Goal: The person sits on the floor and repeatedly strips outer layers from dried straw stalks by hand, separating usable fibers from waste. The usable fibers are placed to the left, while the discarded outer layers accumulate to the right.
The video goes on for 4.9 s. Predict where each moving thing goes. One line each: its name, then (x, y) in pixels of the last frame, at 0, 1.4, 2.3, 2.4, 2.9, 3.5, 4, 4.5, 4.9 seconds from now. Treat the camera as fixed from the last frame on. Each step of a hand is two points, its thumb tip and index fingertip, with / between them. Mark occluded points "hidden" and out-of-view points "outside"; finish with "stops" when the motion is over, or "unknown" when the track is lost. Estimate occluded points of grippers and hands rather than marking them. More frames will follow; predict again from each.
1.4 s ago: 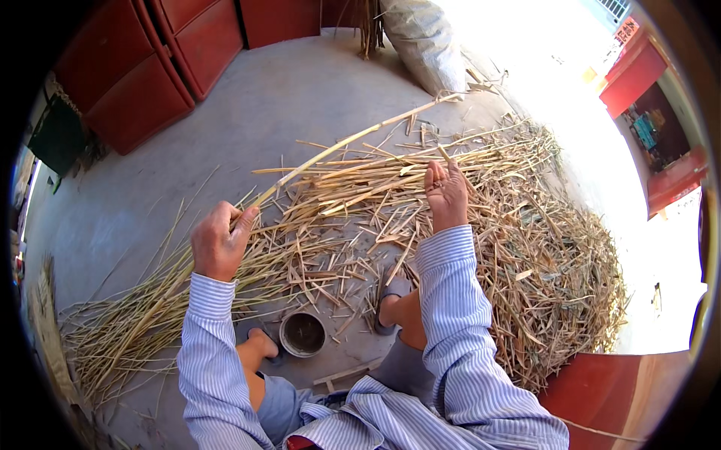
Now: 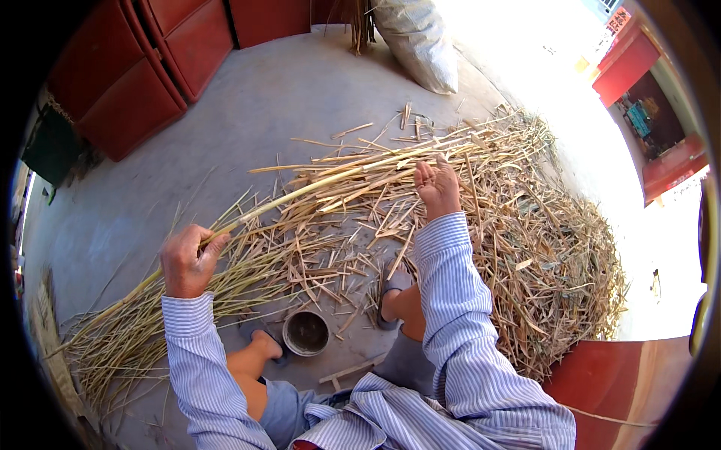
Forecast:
long dried straw stalk: (265, 209) (278, 208) (311, 210) (310, 210) (311, 203) (278, 212) (264, 221) (270, 214) (272, 219)
left hand: (224, 235)/(207, 239) (273, 217)/(267, 214) (258, 186)/(248, 183) (279, 194)/(256, 182) (302, 215)/(292, 216) (264, 222)/(250, 231) (221, 247)/(212, 253) (256, 224)/(247, 235) (270, 222)/(260, 230)
right hand: (444, 153)/(426, 158) (394, 152)/(390, 149) (375, 166)/(371, 168) (372, 162)/(367, 164) (379, 154)/(374, 157) (353, 156)/(343, 163) (417, 137)/(408, 135) (430, 140)/(420, 139) (333, 166)/(328, 170)

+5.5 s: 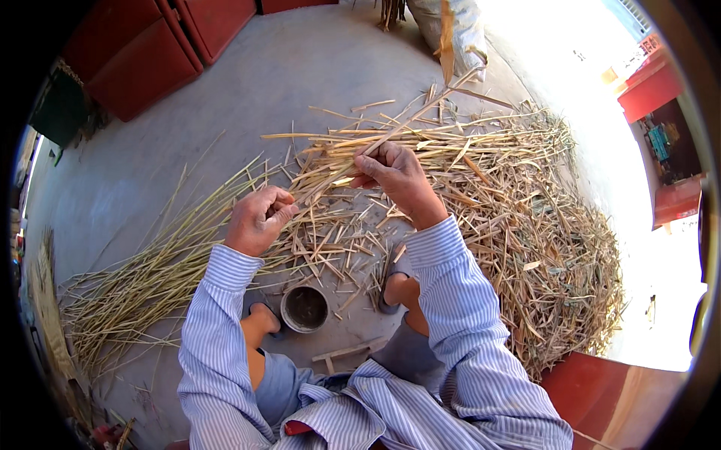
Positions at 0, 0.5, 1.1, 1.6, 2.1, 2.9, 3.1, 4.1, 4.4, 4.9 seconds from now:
long dried straw stalk: (295, 206) (288, 199) (298, 196) (313, 185) (313, 209) (302, 224) (302, 226) (269, 222) (233, 249) (223, 264)
left hand: (295, 208)/(287, 203) (284, 206)/(276, 205) (250, 155)/(245, 165) (318, 191)/(305, 190) (319, 219)/(303, 216) (298, 240)/(284, 236) (297, 242)/(283, 238) (300, 220)/(286, 218) (306, 202)/(301, 196) (382, 242)/(370, 226)
right hand: (359, 156)/(356, 160) (386, 134)/(379, 128) (386, 130)/(379, 135) (379, 132)/(371, 136) (426, 126)/(422, 134) (422, 131)/(417, 135) (431, 128)/(429, 135) (476, 142)/(470, 145) (470, 154)/(462, 152) (434, 169)/(426, 166)

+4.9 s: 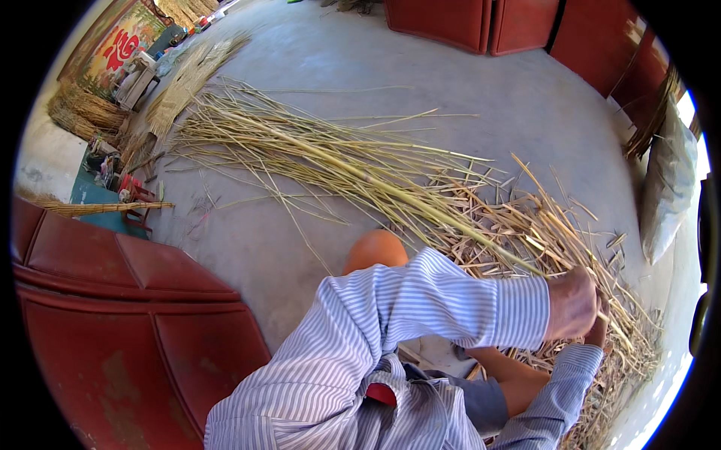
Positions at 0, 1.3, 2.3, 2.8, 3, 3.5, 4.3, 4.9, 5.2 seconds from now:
long dried straw stalk: hidden hidden hidden hidden (572, 267) (607, 302) (565, 237) (578, 242) (587, 252)
left hand: (562, 310)/(568, 294) (430, 214)/(433, 199) (449, 250)/(457, 234) (451, 263)/(456, 247) (460, 254)/(466, 239) (531, 237)/(528, 232) (527, 219)/(530, 201) (552, 230)/(544, 217) (555, 237)/(545, 223)
right hand: (590, 296)/(586, 289) (407, 302)/(410, 292) (559, 245)/(562, 239) (548, 240)/(551, 231) (549, 250)/(551, 248) (539, 250)/(551, 248) (584, 241)/(576, 241) (597, 248)/(589, 241) (607, 259)/(596, 257)

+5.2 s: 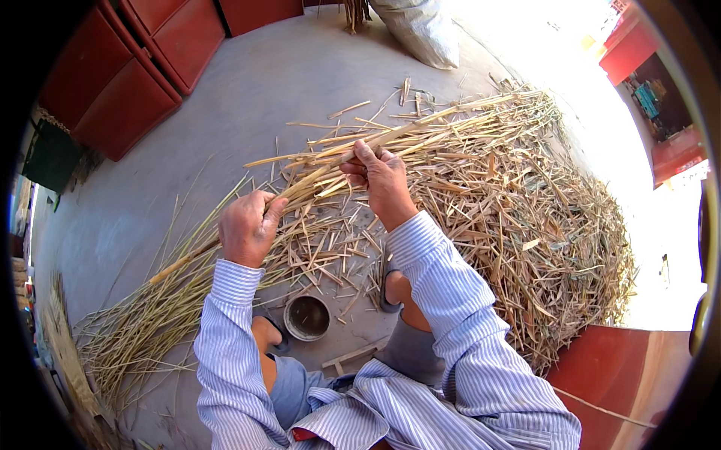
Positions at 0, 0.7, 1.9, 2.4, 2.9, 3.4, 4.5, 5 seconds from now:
long dried straw stalk: (332, 166) (344, 151) (299, 181) (321, 170) (332, 171) (306, 185) (294, 181) (274, 183)
left hand: (286, 202)/(270, 203) (265, 209)/(250, 207) (258, 185)/(246, 183) (296, 191)/(281, 192) (248, 220)/(241, 229) (267, 209)/(256, 212) (260, 211)/(246, 226) (244, 208)/(235, 224)
right hand: (362, 142)/(353, 153) (410, 125)/(401, 129) (382, 126)/(381, 135) (367, 134)/(360, 140) (448, 117)/(440, 117) (442, 115)/(434, 119) (365, 128)/(356, 134) (372, 134)/(363, 140)

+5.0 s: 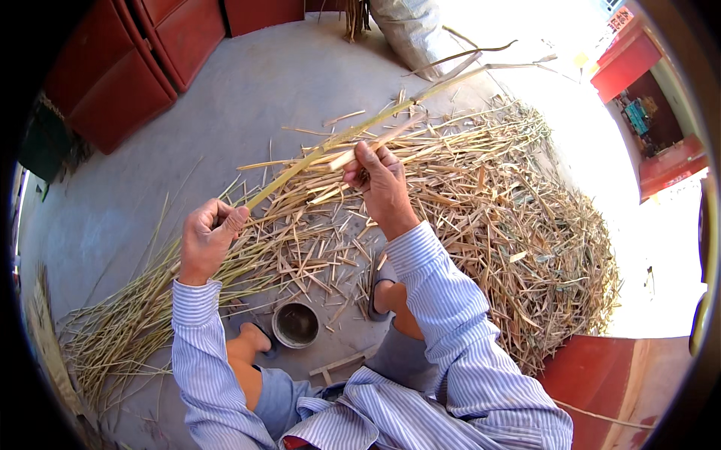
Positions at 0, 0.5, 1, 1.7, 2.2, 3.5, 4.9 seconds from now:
long dried straw stalk: (276, 184) (277, 201) (280, 194) (264, 197) (264, 203) (243, 211) (251, 221)
left hand: (245, 208)/(233, 225) (216, 243)/(202, 249) (275, 206)/(258, 209) (234, 230)/(216, 226) (218, 241)/(207, 244) (221, 234)/(205, 235) (243, 229)/(228, 232)
right hand: (377, 143)/(366, 148) (423, 127)/(416, 125) (394, 132)/(383, 131) (403, 137)/(397, 139) (445, 131)/(436, 123) (397, 132)/(384, 130) (412, 131)/(405, 133)

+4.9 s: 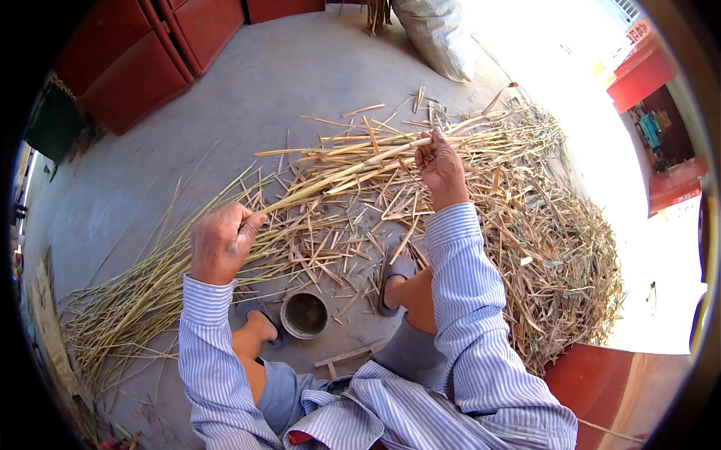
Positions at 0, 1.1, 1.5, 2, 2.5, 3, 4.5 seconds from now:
long dried straw stalk: (268, 210) (262, 223) (261, 236) (254, 234) (279, 217) (296, 217) (297, 238)
left hand: (261, 218)/(245, 220) (256, 234)/(244, 232) (257, 245)/(245, 244) (247, 249)/(234, 245) (287, 222)/(273, 223) (296, 224)/(284, 225) (296, 246)/(284, 244)
right hand: (433, 130)/(425, 131) (384, 137)/(377, 143) (407, 134)/(399, 135) (414, 129)/(409, 137) (447, 134)/(433, 140) (387, 142)/(382, 149) (488, 166)/(478, 168)

